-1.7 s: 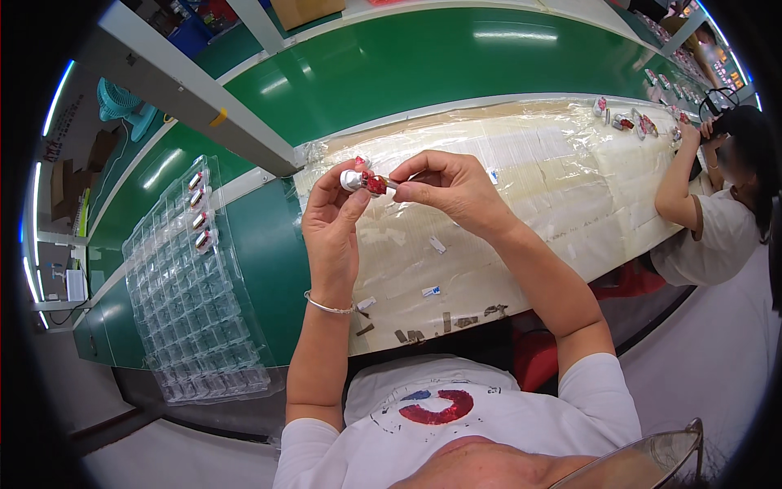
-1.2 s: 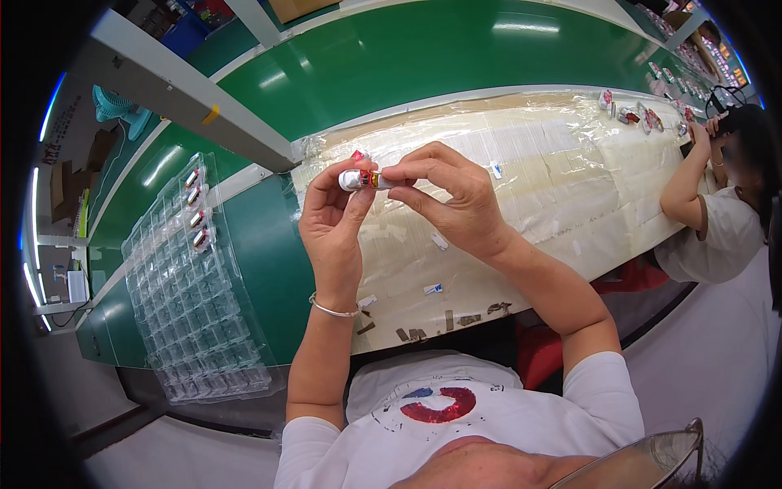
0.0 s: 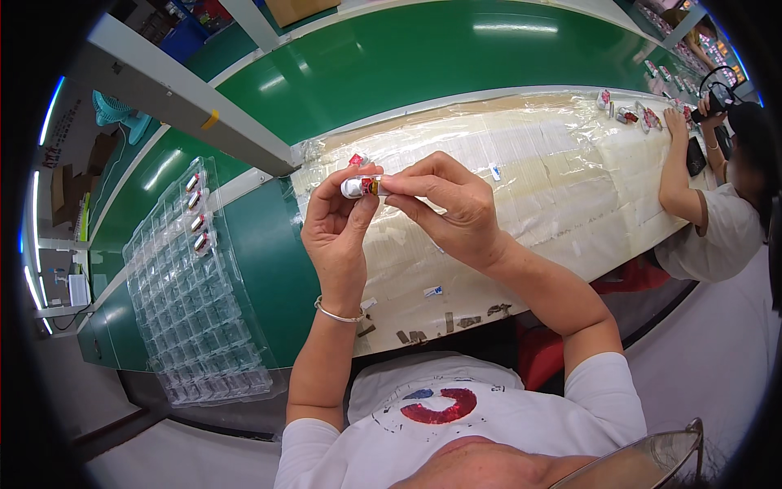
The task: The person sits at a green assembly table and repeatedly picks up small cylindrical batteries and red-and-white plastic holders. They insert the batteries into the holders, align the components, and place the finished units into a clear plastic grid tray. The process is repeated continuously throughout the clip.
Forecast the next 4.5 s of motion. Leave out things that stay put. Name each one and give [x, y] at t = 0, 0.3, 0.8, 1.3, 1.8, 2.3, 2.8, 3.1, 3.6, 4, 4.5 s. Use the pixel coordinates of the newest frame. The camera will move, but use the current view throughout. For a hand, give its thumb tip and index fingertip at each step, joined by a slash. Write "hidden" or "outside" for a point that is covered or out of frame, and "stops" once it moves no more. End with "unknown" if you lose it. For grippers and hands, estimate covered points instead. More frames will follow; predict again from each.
small silver battery: [381, 186] [380, 185] [379, 184] [366, 188] [370, 189] [364, 189] [371, 189] [383, 175] [384, 186] stops
left hand: [371, 195]/[354, 167] [374, 195]/[358, 166] [377, 196]/[359, 164] [350, 187]/[345, 162] [354, 190]/[351, 164] [348, 190]/[344, 161] [358, 194]/[334, 156] [365, 196]/[344, 160] stops
right hand: [394, 199]/[386, 182] [396, 197]/[387, 182] [393, 196]/[386, 183] [380, 206]/[379, 169] [385, 205]/[386, 178] [378, 208]/[379, 176] [383, 203]/[383, 173] [395, 188]/[388, 164] [393, 197]/[390, 178] [396, 192]/[394, 177] [395, 190]/[394, 177]

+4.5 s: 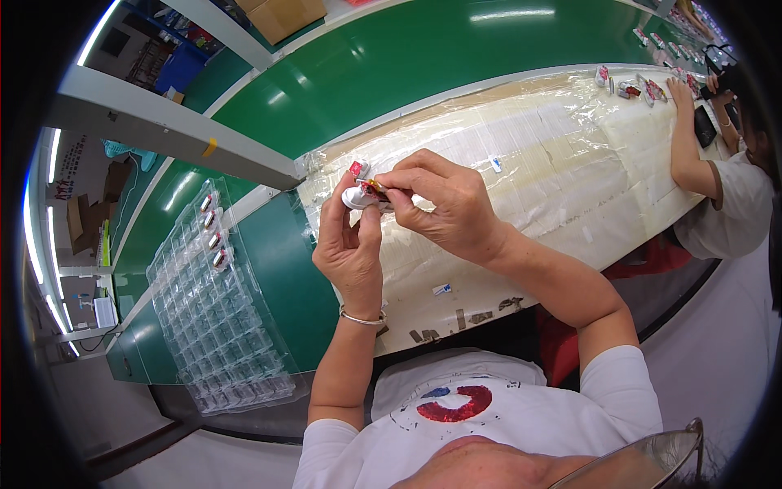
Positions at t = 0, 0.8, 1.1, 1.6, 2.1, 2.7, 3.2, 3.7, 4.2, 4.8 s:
left hand: [365, 206]/[342, 174] [377, 206]/[355, 176] [377, 208]/[357, 178] [361, 211]/[349, 180] [349, 214]/[344, 180] [373, 210]/[349, 183] [359, 213]/[341, 180] [359, 210]/[336, 175] [361, 209]/[334, 177] [368, 209]/[342, 175]

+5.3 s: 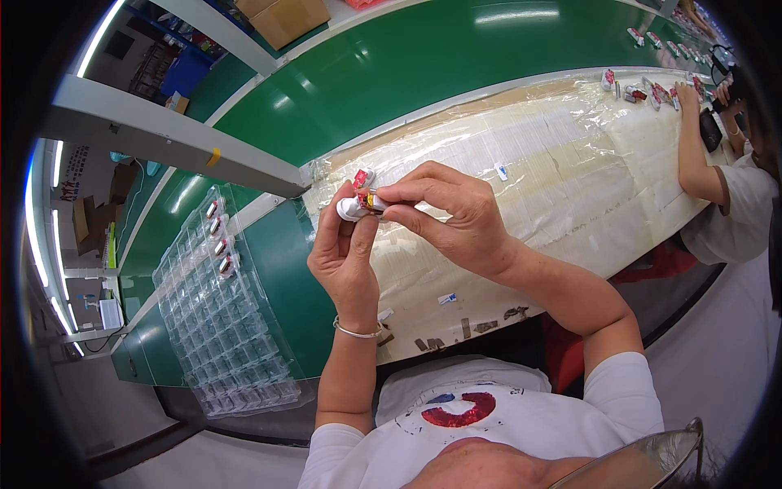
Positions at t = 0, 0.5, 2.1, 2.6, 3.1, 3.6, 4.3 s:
small silver battery: [378, 202] [377, 202] [372, 199] [359, 205] [365, 208] stops
left hand: [370, 217]/[344, 184] [367, 214]/[347, 183] [360, 210]/[359, 180] [340, 208]/[340, 180] [348, 209]/[338, 182] [357, 214]/[326, 181] [368, 214]/[334, 182]
right hand: [391, 216]/[384, 193] [390, 217]/[384, 198] [385, 216]/[381, 196] [380, 230]/[377, 191] [381, 226]/[377, 202] [378, 229]/[377, 193] [381, 213]/[375, 191]

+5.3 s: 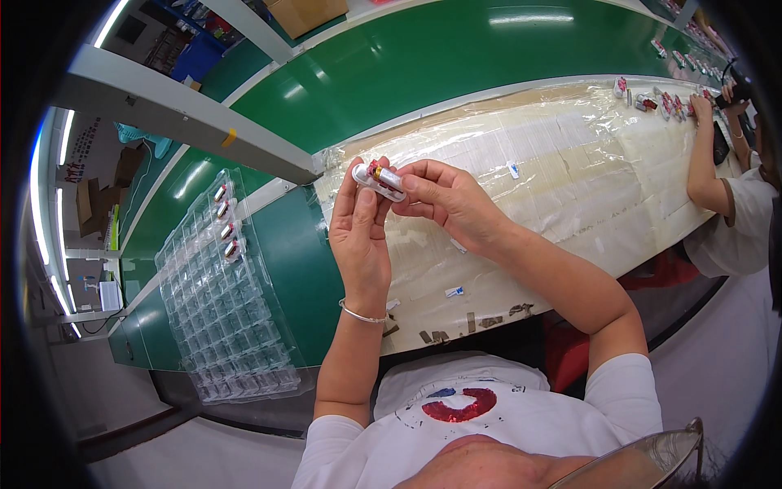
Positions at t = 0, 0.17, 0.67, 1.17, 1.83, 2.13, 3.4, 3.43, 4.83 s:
red-and-white plastic holder: [378, 183] [374, 181] [368, 184] [391, 191] [263, 223] [228, 265] [242, 270] stops
small silver battery: [389, 177] [377, 187] [377, 191] [387, 202] hidden hidden hidden hidden hidden
red-and-white plastic holder: [375, 172] [375, 172] [375, 172] [375, 172] [375, 172] [375, 172] [375, 172] [375, 172] [394, 216]
small silver battery: hidden hidden hidden hidden [383, 183] [383, 183] [386, 200] [384, 204] [393, 195]
left hand: [369, 191]/[361, 163] [379, 192]/[363, 167] [384, 195]/[364, 171] [409, 200]/[386, 174] [257, 218]/[248, 200] [228, 258]/[223, 253] [306, 240]/[292, 212] [333, 230]/[319, 198] [386, 196]/[395, 195]
right hand: [406, 177]/[395, 179] [395, 195]/[393, 184] [395, 201]/[392, 186] [403, 195]/[402, 190] [432, 148]/[423, 147] [430, 150]/[422, 148] [402, 195]/[396, 184] [401, 199]/[395, 190] [413, 194]/[402, 188]

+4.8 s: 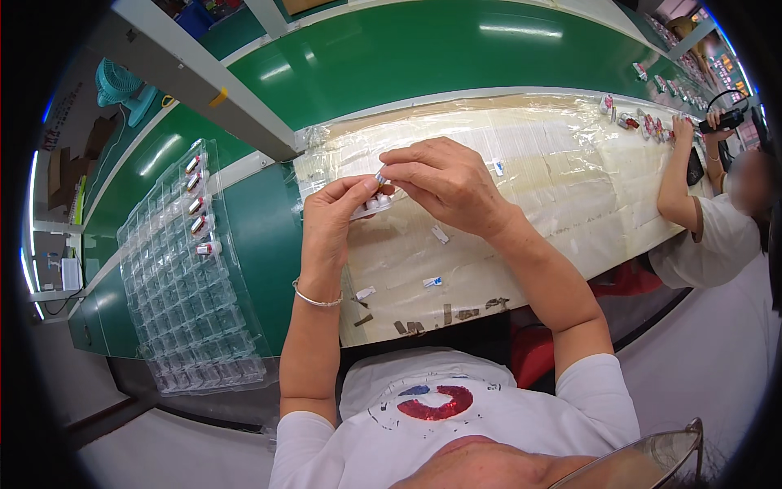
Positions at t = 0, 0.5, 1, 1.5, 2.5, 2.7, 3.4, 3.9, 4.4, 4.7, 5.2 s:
red-and-white plastic holder: [371, 203] [376, 204] [375, 204] [367, 197] [379, 197] [380, 201] [372, 191] [367, 187] [366, 194] stops
left hand: [371, 179]/[379, 179] [374, 186]/[379, 187] [375, 185]/[378, 183] [359, 177]/[367, 171] [363, 183]/[362, 158] [374, 190]/[368, 162] [372, 186]/[369, 176] [362, 186]/[368, 169] [365, 193]/[367, 175] [359, 190]/[365, 175] [356, 188]/[365, 175]
right hand: [401, 179]/[392, 172] [396, 190]/[400, 186] [393, 189]/[403, 185] [425, 154]/[413, 147] [407, 170]/[393, 153] [405, 174]/[393, 152] [397, 186]/[398, 172] [393, 188]/[392, 172] [394, 194]/[392, 177] stops

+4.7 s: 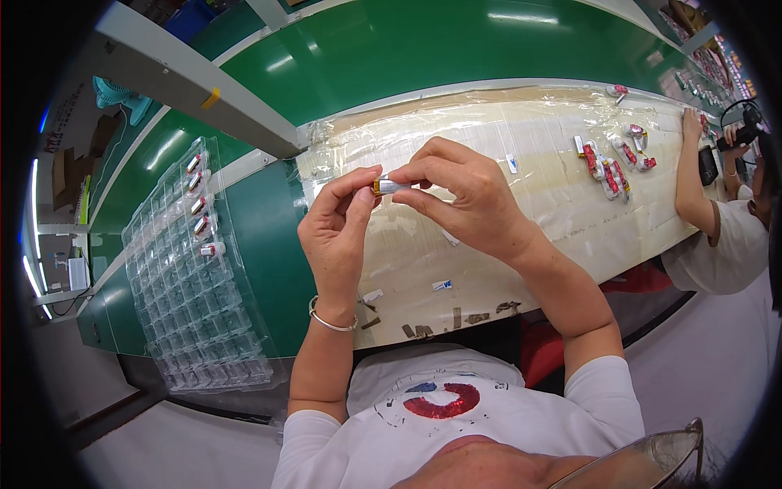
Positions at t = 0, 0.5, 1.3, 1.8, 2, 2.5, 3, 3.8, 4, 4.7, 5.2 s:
red-and-white plastic holder: [376, 196] [375, 198] [374, 200] [373, 197] [373, 196] [372, 193] [382, 180] [387, 179] [391, 175] [372, 195] [371, 193]
left hand: [365, 190]/[371, 174] [361, 189]/[371, 174] [364, 192]/[372, 172] [373, 197]/[374, 171] [376, 196]/[376, 170] [384, 201]/[375, 167] [378, 199]/[373, 167] stops

